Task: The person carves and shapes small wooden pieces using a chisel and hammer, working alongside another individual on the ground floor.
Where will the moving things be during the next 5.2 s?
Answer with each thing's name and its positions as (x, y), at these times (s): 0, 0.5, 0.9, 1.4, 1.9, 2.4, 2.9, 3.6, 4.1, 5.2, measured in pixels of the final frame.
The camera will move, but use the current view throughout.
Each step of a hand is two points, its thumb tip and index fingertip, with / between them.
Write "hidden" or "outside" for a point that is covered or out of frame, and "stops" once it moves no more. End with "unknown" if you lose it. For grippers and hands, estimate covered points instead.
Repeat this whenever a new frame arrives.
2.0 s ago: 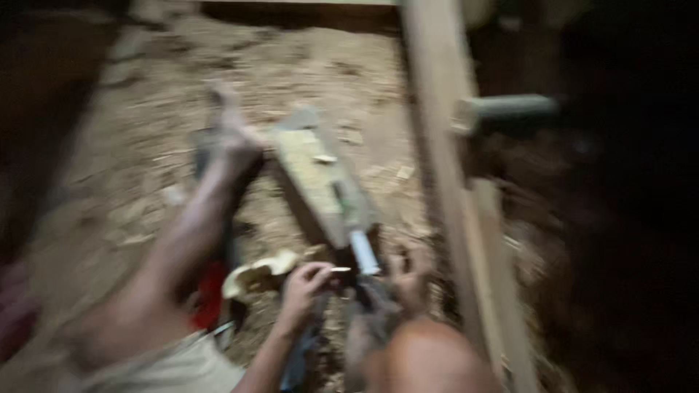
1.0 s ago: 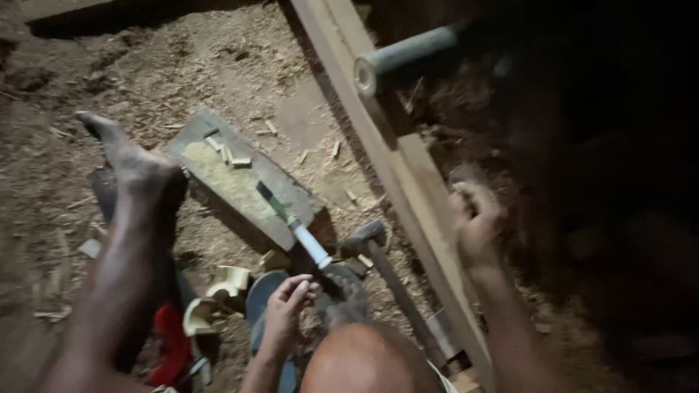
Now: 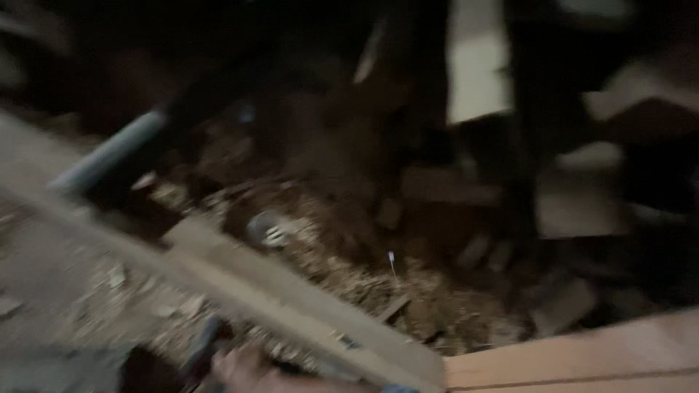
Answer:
chisel with white handle: outside outside outside outside outside outside outside outside (88, 327) outside
left hand: (200, 348)/(213, 331) outside/(151, 392) outside outside outside outside outside outside outside outside
right hand: (243, 351)/(241, 338) outside outside outside (169, 391)/(159, 368) outside outside outside (92, 265)/(101, 275) outside/(11, 381)

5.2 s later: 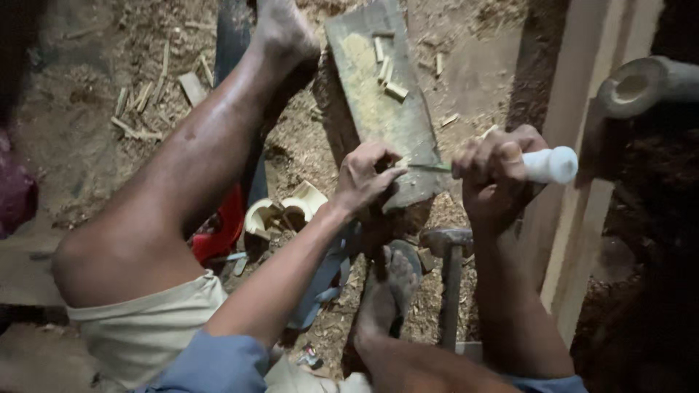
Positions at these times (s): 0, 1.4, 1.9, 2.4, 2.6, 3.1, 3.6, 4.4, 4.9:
chisel with white handle: (481, 168) (447, 166) (455, 173) (453, 172) (477, 199) (469, 184) (456, 171) (416, 127) (410, 127)
hammer: (451, 282) (451, 282) (451, 282) (451, 282) (451, 282) (451, 282) (451, 282) (443, 262) (459, 261)
left hand: (404, 169)/(395, 159) (402, 161)/(408, 163) (403, 163)/(404, 160) (401, 167)/(403, 168) (402, 171)/(402, 166) (405, 161)/(402, 153) (436, 169)/(439, 156) (452, 138)/(433, 142) (452, 126)/(439, 129)
right hand: (498, 148)/(500, 158) (453, 160)/(451, 162) (451, 151)/(463, 180) (447, 144)/(453, 168) (440, 152)/(445, 174) (455, 140)/(456, 166) (443, 148)/(444, 159) (433, 285)/(452, 276) (449, 286)/(453, 281)

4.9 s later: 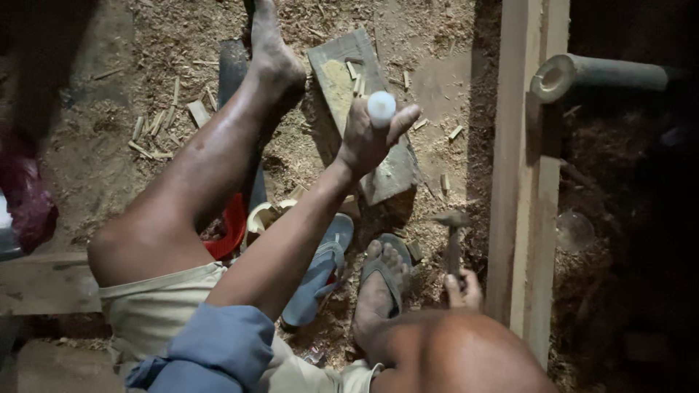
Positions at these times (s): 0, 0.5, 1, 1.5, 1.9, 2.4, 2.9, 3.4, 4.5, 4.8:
chisel with white handle: (379, 116) (385, 131) (371, 143) (319, 127) (327, 142) (320, 150) (424, 184) (459, 208) (348, 122) (350, 131)
hammer: (453, 249) (497, 169) (445, 165) (448, 232) (441, 230) (441, 230) (441, 230) (441, 230) (441, 230) (446, 209)
split bamboo peg: hidden hidden hidden hidden (395, 184) (397, 170) hidden hidden hidden hidden
left hand: (412, 109)/(405, 116) (414, 127)/(399, 139) (396, 139)/(386, 152) (330, 95)/(322, 116) (320, 103)/(317, 132) (330, 129)/(326, 144) (399, 167)/(396, 155) (380, 158)/(378, 151) (357, 85)/(349, 102) (357, 97)/(348, 115)
right hand: (447, 275)/(452, 272) (506, 214)/(495, 202) (469, 193)/(464, 179) (445, 255)/(458, 242) (414, 193)/(414, 178) (399, 158)/(399, 153) (417, 205)/(415, 194) (445, 208)/(454, 199) (426, 251)/(443, 231) (426, 255)/(443, 235)

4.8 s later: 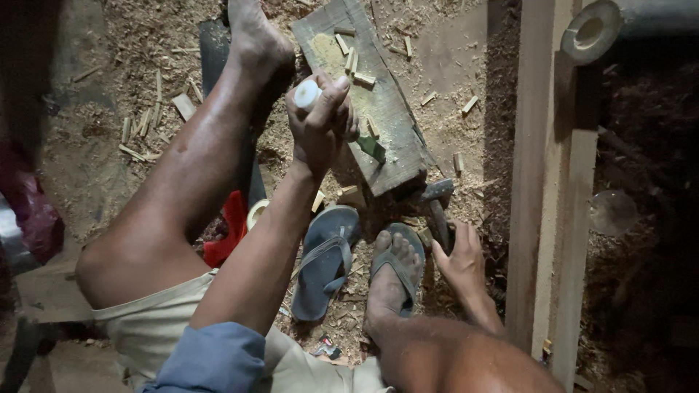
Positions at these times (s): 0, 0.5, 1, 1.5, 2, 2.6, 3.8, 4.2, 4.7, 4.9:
chisel with white handle: (336, 122) (342, 111) (317, 128) (320, 126) (334, 110) (330, 104) (341, 101) (265, 145) (338, 116) (339, 155)
hammer: (439, 221) (433, 220) (431, 218) (427, 218) (376, 141) (183, 61) (321, 96) (438, 226) (442, 253) (442, 253)
small bamboo piece: (372, 128) (372, 128) (372, 128) (372, 128) (372, 128) (372, 128) (372, 128) (372, 128) (357, 125) (350, 125)
left hand: (341, 82)/(334, 104) (351, 74)/(341, 69) (310, 85)/(308, 111) (319, 85)/(317, 108) (358, 83)/(360, 103) (356, 94)/(358, 106) (360, 105)/(355, 103) (249, 93)/(245, 102) (358, 107)/(348, 115) (366, 130)/(362, 129)
right hand: (435, 243)/(452, 221) (435, 243)/(450, 220) (434, 241)/(447, 221) (437, 240)/(449, 221) (482, 162)/(487, 157) (388, 110)/(351, 47) (414, 150)/(389, 97) (437, 240)/(452, 220) (445, 253)/(460, 237) (445, 223)/(459, 201)

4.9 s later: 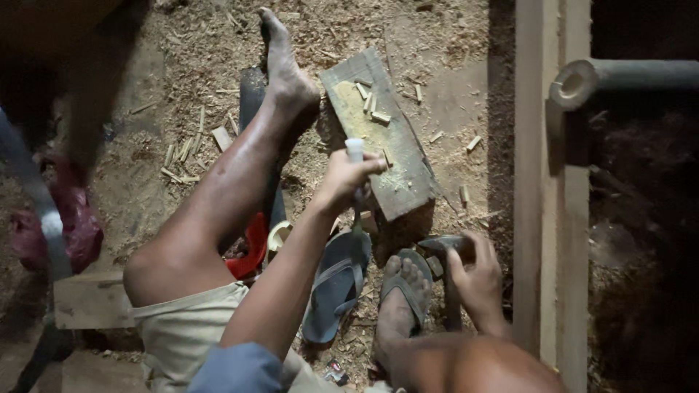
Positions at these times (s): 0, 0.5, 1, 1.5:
chisel with white handle: (356, 186) (366, 206) (327, 231) (321, 226)
small bamboo piece: (371, 157) (374, 180) (376, 206) (356, 208)
split bamboo peg: hidden (398, 204) (608, 249) hidden
left hand: (381, 165)/(378, 164) (393, 211)/(394, 210) (355, 205)/(354, 207) (343, 200)/(343, 200)
right hand: (451, 252)/(464, 232) (403, 222)/(403, 205) (610, 258)/(617, 255) (472, 211)/(477, 202)

